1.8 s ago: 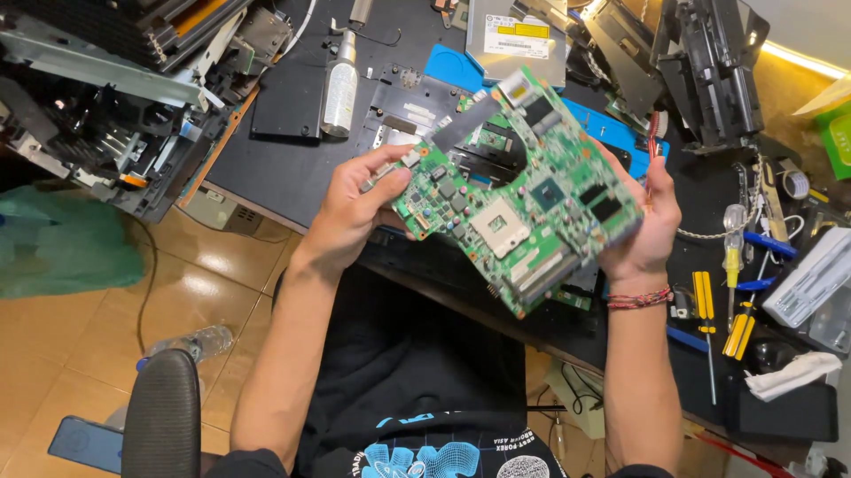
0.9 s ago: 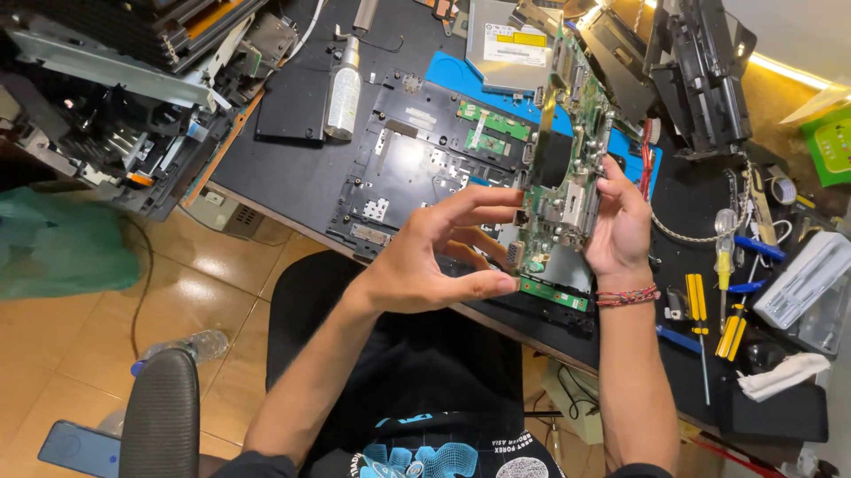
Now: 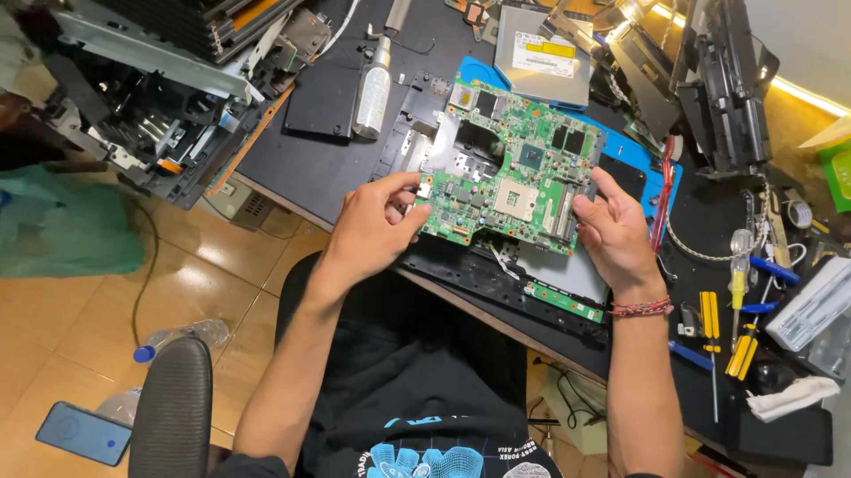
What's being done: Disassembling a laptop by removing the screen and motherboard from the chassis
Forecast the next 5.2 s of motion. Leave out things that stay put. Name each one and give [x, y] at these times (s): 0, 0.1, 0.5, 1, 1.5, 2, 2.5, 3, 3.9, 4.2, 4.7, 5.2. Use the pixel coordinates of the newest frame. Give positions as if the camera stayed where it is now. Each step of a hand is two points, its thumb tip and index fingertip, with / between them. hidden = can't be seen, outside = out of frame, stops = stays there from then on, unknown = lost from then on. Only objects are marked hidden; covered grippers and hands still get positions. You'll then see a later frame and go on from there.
green laptop motherboard: [512, 169] [508, 170] [491, 170] [459, 182] [480, 151] [489, 110] [465, 149] [467, 148] [451, 147] [448, 157] stops
left hand: [424, 210]/[421, 182] [418, 209]/[417, 180] [397, 207]/[397, 179] [366, 215]/[363, 191] [378, 176]/[378, 151] [379, 125]/[383, 111] [372, 176]/[373, 161] [374, 168]/[375, 149] [346, 148]/[344, 159] [364, 163]/[353, 156] [358, 155]/[354, 156] [360, 151]/[355, 151]
right hand: [585, 204]/[593, 181] [582, 208]/[587, 180] [563, 208]/[565, 180] [531, 221]/[536, 197] [559, 192]/[562, 174] [590, 142]/[584, 131] [539, 182]/[541, 169] [541, 184]/[541, 170] [528, 171]/[528, 173] [523, 176]/[525, 178] stops

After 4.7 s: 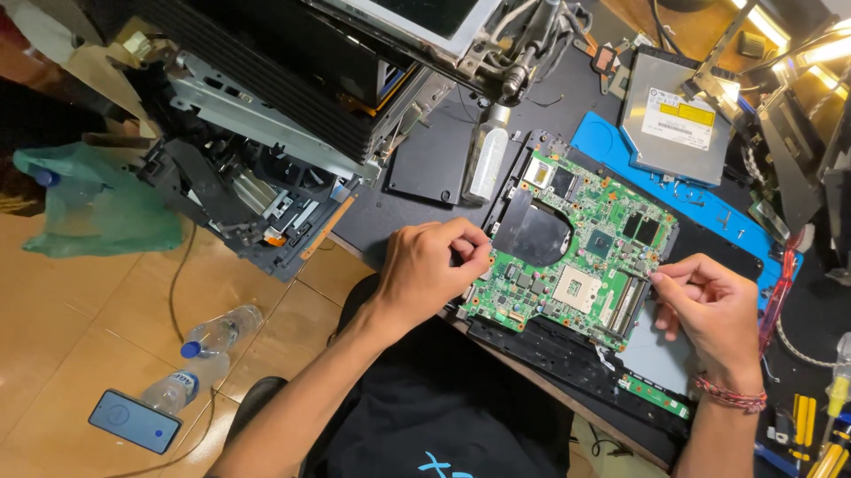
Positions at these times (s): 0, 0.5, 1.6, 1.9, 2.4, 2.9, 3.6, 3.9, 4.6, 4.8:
left hand: [483, 248]/[480, 252] [481, 240]/[476, 238] [456, 265]/[485, 238] [466, 267]/[483, 236] [487, 269]/[490, 228] [477, 271]/[486, 230] [485, 270]/[495, 230] stops
right hand: [653, 279]/[656, 280] [649, 277]/[651, 278] [654, 268]/[656, 272] [652, 270]/[653, 271] [675, 296]/[679, 269] [649, 296]/[658, 279] [650, 310]/[667, 272] [651, 305]/[674, 270] [654, 297]/[680, 267] [656, 296]/[680, 267]

